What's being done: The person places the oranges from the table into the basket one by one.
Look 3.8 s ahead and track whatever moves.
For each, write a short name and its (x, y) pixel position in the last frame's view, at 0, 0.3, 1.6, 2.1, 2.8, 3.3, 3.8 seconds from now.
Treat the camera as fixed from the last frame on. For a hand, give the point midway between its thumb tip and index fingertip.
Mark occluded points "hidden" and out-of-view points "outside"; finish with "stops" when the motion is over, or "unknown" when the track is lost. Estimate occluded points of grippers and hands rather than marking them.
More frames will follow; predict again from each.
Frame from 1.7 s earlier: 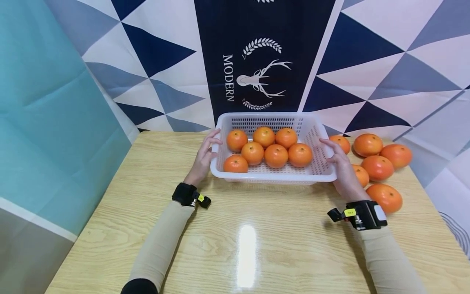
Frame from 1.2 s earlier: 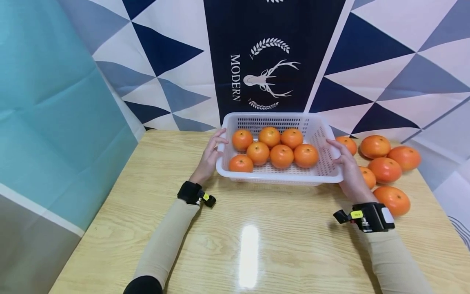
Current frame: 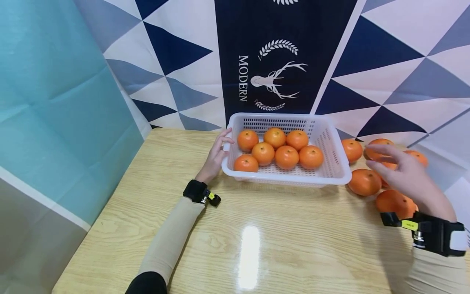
orange: (364, 182) (364, 182) hidden hidden (372, 174) (379, 165) (363, 157)
right hand: (373, 155) (372, 169) unknown

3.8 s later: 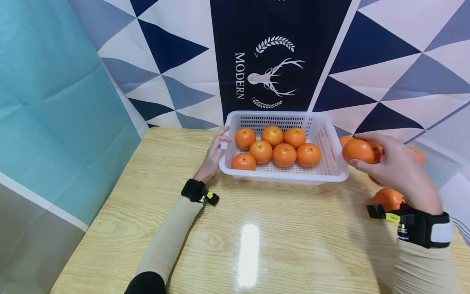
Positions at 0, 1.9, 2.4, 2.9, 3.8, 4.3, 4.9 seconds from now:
orange: (359, 152) hidden hidden (308, 164) (299, 165) stops

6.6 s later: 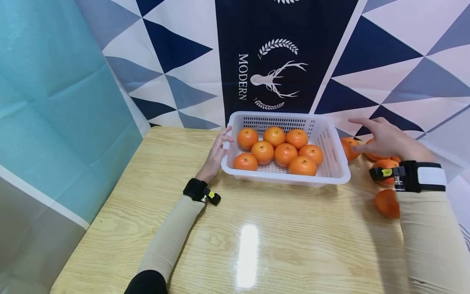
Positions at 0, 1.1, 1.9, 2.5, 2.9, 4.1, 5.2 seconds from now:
orange: (350, 149) (349, 148) (349, 149) (354, 149) (361, 140) (335, 121) (317, 124)
right hand: (360, 134) (346, 143) (347, 148) (355, 146) (364, 136) (337, 118) (319, 124)

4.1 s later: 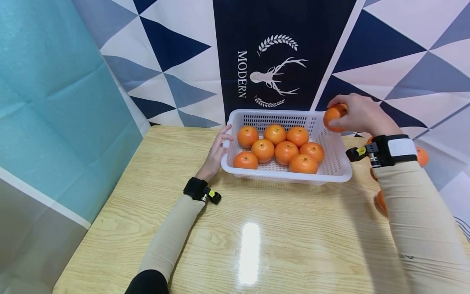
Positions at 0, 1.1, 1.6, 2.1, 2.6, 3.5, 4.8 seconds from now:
orange: (336, 118) (318, 122) stops
right hand: (338, 116) (320, 122) (316, 125) (315, 123) (316, 123) (320, 113) (380, 116)

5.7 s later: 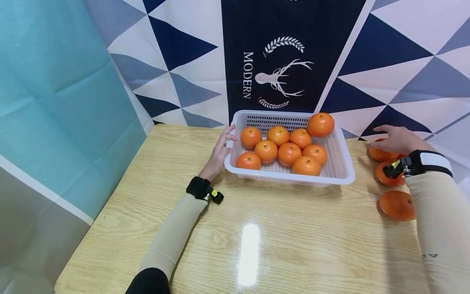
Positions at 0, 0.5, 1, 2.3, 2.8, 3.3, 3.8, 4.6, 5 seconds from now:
orange: (382, 150) (382, 150) (379, 151) (376, 152) (378, 146) (381, 133) (377, 129) (352, 118) (333, 118)

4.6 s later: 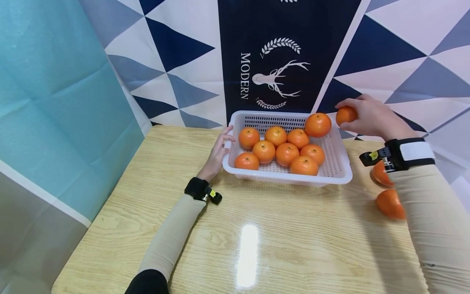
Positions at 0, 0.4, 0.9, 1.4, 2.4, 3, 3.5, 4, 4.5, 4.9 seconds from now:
orange: (348, 118) (329, 118) (312, 122) (294, 123) (272, 124) (265, 119) (262, 120) stops
right hand: (349, 117) (331, 119) (312, 124) (295, 126) (272, 126) (267, 121) (263, 121) (260, 122) (262, 122) (262, 117)

